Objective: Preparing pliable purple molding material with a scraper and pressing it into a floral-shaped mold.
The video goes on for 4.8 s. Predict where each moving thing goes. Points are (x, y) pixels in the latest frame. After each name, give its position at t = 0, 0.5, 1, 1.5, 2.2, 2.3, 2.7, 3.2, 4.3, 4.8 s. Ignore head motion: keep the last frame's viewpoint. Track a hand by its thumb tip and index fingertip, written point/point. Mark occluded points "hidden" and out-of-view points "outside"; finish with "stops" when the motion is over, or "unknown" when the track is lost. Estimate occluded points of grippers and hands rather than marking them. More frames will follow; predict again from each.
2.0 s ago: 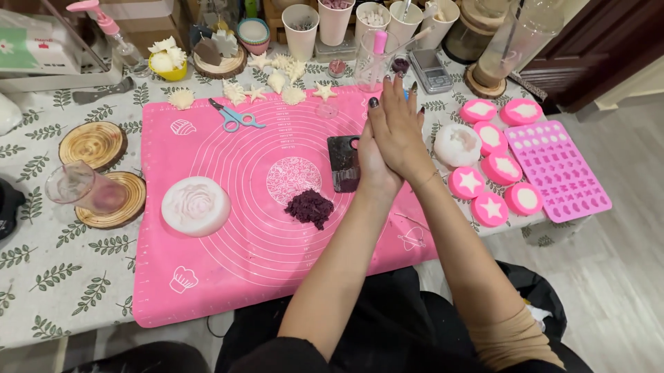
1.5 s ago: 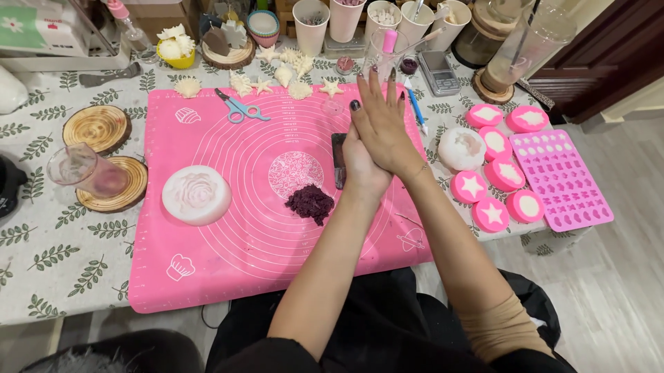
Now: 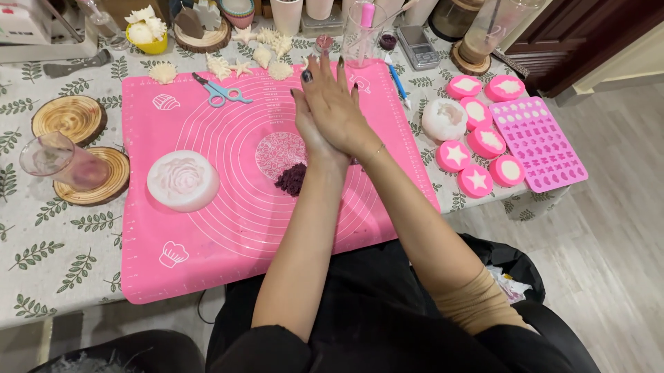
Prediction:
left hand: (293, 89)/(313, 60) (329, 52)/(309, 36) (358, 81)/(325, 55) (362, 64)/(328, 40) (369, 77)/(361, 40) (382, 81)/(351, 48) (370, 81)/(359, 49) (353, 72)/(331, 46) (312, 104)/(291, 60) (313, 94)/(289, 50)
right hand: (306, 87)/(316, 58) (355, 70)/(324, 63) (362, 99)/(334, 80) (366, 103)/(340, 83) (383, 79)/(346, 55) (384, 79)/(350, 58) (372, 100)/(353, 74) (363, 69)/(335, 47) (309, 76)/(279, 69) (311, 77)/(278, 70)

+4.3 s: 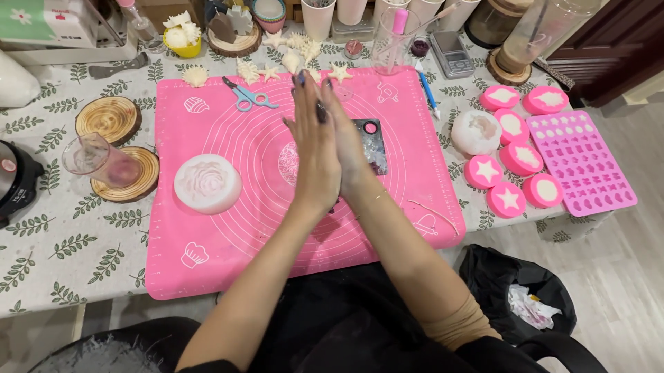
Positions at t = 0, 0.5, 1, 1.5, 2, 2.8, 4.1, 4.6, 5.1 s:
metal scraper: (371, 147) (371, 147) (371, 147) (371, 147) (371, 147) (363, 155) (378, 181) (369, 181) (361, 180)
purple molding material: (323, 193) (323, 193) (323, 193) (323, 193) (323, 193) (323, 193) (323, 193) (296, 158) (294, 161)
left hand: (330, 119)/(312, 73) (332, 109)/(310, 62) (323, 122)/(308, 77) (312, 127)/(288, 86) (249, 120)/(304, 93) (241, 137)/(273, 116) (258, 175)/(286, 152) (255, 172)/(283, 147) (252, 168)/(277, 145)
right hand: (330, 89)/(301, 79) (332, 89)/(299, 80) (320, 92)/(299, 84) (299, 100)/(284, 92) (299, 147)/(301, 94) (371, 136)/(377, 126) (392, 175)/(391, 178) (381, 173)/(384, 179) (370, 169)/(373, 173)

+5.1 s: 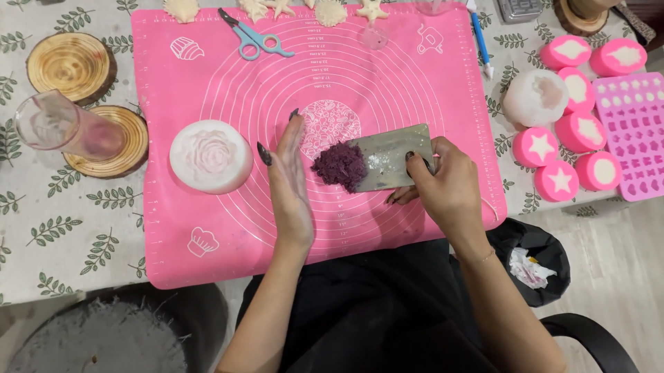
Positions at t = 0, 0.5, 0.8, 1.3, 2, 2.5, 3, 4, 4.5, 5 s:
metal scraper: (390, 159) (364, 157) (354, 150) (404, 125) (354, 151) (361, 151) (443, 124) (448, 128) (432, 155) (435, 165)
purple molding material: (339, 166) (321, 170) (310, 166) (327, 166) (314, 159) (330, 175) (333, 183) (325, 172) (309, 171) (306, 168)
left hand: (265, 152)/(293, 115) (249, 164)/(268, 121) (225, 177)/(254, 128) (223, 173)/(255, 124) (271, 132)/(297, 105) (245, 137)/(298, 97) (293, 141)/(317, 107) (286, 127)/(320, 99) (266, 120)/(291, 108) (264, 117)/(293, 111)
right hand: (410, 152)/(410, 155) (386, 152)/(381, 150) (386, 142)/(377, 143) (436, 124)/(427, 123) (378, 146)/(371, 142) (385, 169)/(391, 146) (511, 144)/(505, 135) (487, 172)/(490, 135) (462, 189)/(457, 167) (461, 201)/(458, 177)

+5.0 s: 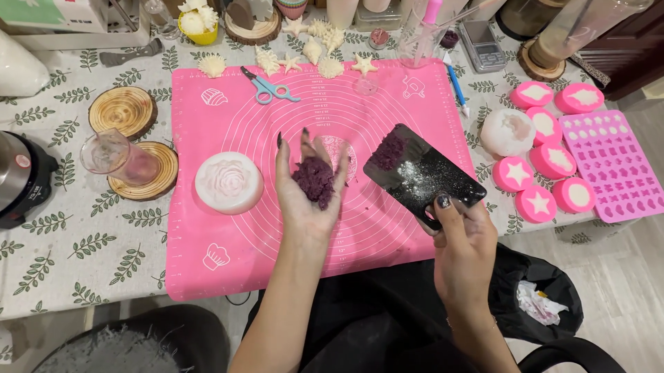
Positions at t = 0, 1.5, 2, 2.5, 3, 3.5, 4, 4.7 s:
metal scraper: (423, 176) (437, 183) (437, 183) (445, 186) (430, 179) (424, 173) (396, 175) (388, 168)
purple molding material: (314, 180) (315, 165) (319, 174) (320, 176) (322, 174) (316, 164) (252, 147) (204, 132)
white silicone rose mold: (229, 182) (229, 182) (229, 182) (229, 182) (229, 182) (229, 182) (237, 177) (248, 168)
left hand: (281, 140)/(304, 136) (301, 149)/(313, 134) (289, 140)/(309, 137) (287, 135)/(329, 120) (304, 143)/(315, 133) (311, 142)/(315, 123) (204, 125)/(247, 109) (161, 116)/(198, 94)
right hand: (444, 202)/(440, 182) (465, 206)/(463, 195) (465, 206)/(462, 191) (484, 183)/(475, 165) (465, 173)/(456, 164) (451, 168)/(445, 160) (407, 156)/(418, 141) (251, 147)/(249, 134)

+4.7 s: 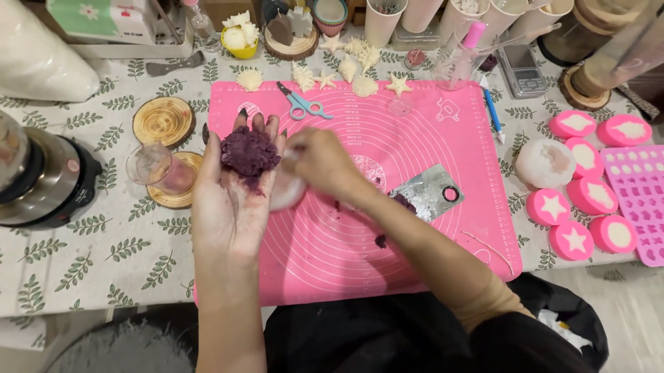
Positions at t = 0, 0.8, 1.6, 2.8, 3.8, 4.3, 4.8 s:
purple molding material: (249, 152) (377, 116) (379, 126) (375, 126) (370, 133) (378, 111) (365, 138)
white silicone rose mold: (286, 186) (388, 129) (388, 129) (374, 127) (367, 134) (374, 112) (362, 139)
left hand: (210, 136)/(245, 114) (390, 121)/(378, 64) (381, 123)/(383, 64) (344, 102)/(322, 53) (339, 98)/(317, 54) (332, 98)/(310, 54) (339, 96)/(322, 52)
right hand: (288, 163)/(287, 149) (437, 107)/(421, 105) (444, 130)/(432, 119) (363, 161)/(392, 80) (356, 168)/(385, 85) (364, 149)/(400, 52) (354, 169)/(368, 94)

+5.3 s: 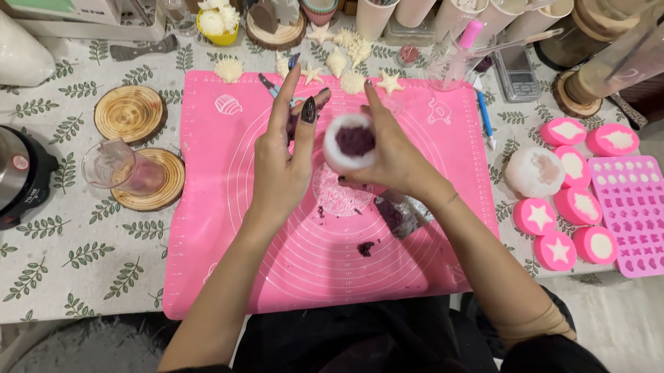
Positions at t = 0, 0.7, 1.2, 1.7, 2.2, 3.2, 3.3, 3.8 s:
metal scraper: (403, 212) (403, 212) (403, 212) (411, 204) (419, 201) (417, 188) (422, 202) (378, 232)
purple molding material: (355, 140) (364, 110) (354, 143) stops
white silicone rose mold: (352, 143) (361, 113) (352, 145) stops
left hand: (309, 115)/(292, 67) (302, 115)/(283, 69) (258, 129)/(253, 87) (260, 151)/(261, 112) (270, 169)/(269, 126) (215, 188)/(237, 143) (213, 190)/(235, 145) (217, 196)/(237, 148)
right hand: (343, 180)/(372, 81) (349, 149)/(389, 50) (388, 175)/(396, 128) (425, 206)/(459, 177) (439, 195)/(441, 190) (433, 177)/(430, 163) (438, 194)/(437, 181) (394, 231)/(405, 224)

